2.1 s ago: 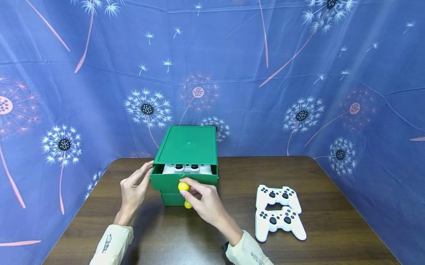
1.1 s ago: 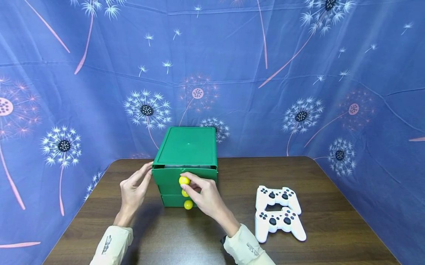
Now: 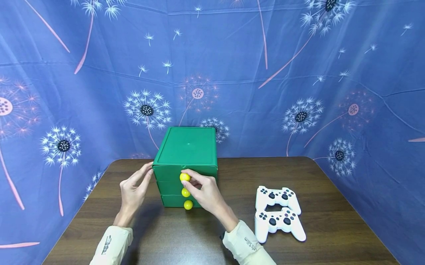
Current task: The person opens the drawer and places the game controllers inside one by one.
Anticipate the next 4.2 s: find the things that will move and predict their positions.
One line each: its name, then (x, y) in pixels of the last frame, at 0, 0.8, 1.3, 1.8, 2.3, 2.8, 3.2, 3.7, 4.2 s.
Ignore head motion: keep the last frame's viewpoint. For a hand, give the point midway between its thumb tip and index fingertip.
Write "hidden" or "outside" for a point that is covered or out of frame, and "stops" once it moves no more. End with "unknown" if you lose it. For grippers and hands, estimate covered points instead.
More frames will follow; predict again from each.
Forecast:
green drawer with yellow knob: (181, 189) (181, 189) (185, 188) (185, 189) (185, 190) (186, 193) (186, 196) (185, 199) (184, 201)
right hand: (184, 179) (195, 192) (185, 196) (185, 195) (186, 198) (185, 203) (184, 207) (184, 214) (183, 217)

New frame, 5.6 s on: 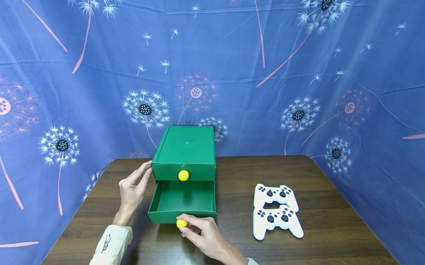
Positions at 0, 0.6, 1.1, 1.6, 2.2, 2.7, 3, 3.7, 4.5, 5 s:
right hand: (181, 227) (180, 231) (180, 232) (186, 231) (209, 238) (232, 231) (249, 223) (280, 212) (299, 204) (302, 201)

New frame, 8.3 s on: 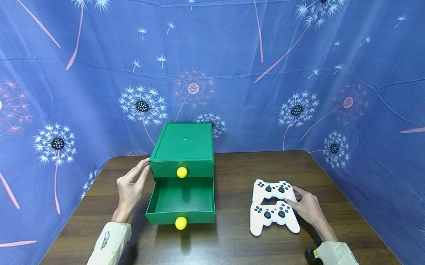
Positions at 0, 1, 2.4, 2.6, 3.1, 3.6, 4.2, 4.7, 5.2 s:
white game controller: (274, 189) (275, 186) (265, 188) (263, 188) (258, 189) (253, 188) (246, 187) (234, 187) (224, 187)
right hand: (296, 196) (298, 193) (288, 195) (286, 196) (281, 197) (275, 196) (268, 194) (258, 194) (247, 194)

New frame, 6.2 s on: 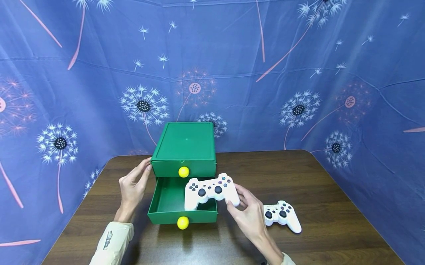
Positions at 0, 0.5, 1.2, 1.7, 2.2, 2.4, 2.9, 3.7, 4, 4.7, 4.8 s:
white game controller: (211, 188) (208, 189) (202, 191) (201, 192) (194, 193) (194, 193) (192, 193) (189, 194) stops
right hand: (235, 195) (231, 195) (223, 195) (221, 195) (213, 195) (213, 195) (210, 195) (208, 196) (208, 197) (206, 205) (203, 208)

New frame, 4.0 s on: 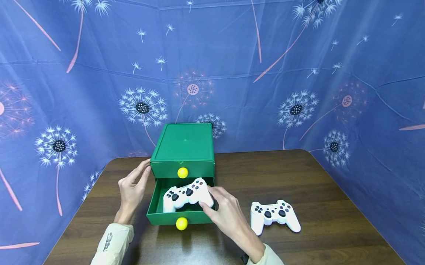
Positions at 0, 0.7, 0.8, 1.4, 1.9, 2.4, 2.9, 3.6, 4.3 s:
green drawer with yellow knob: (181, 213) (181, 213) (181, 213) (181, 213) (182, 213) (183, 213) (183, 211) (183, 207) (183, 200)
right hand: (206, 197) (204, 204) (202, 208) (187, 229) (183, 231) (180, 229) (180, 226) (181, 221) (181, 213)

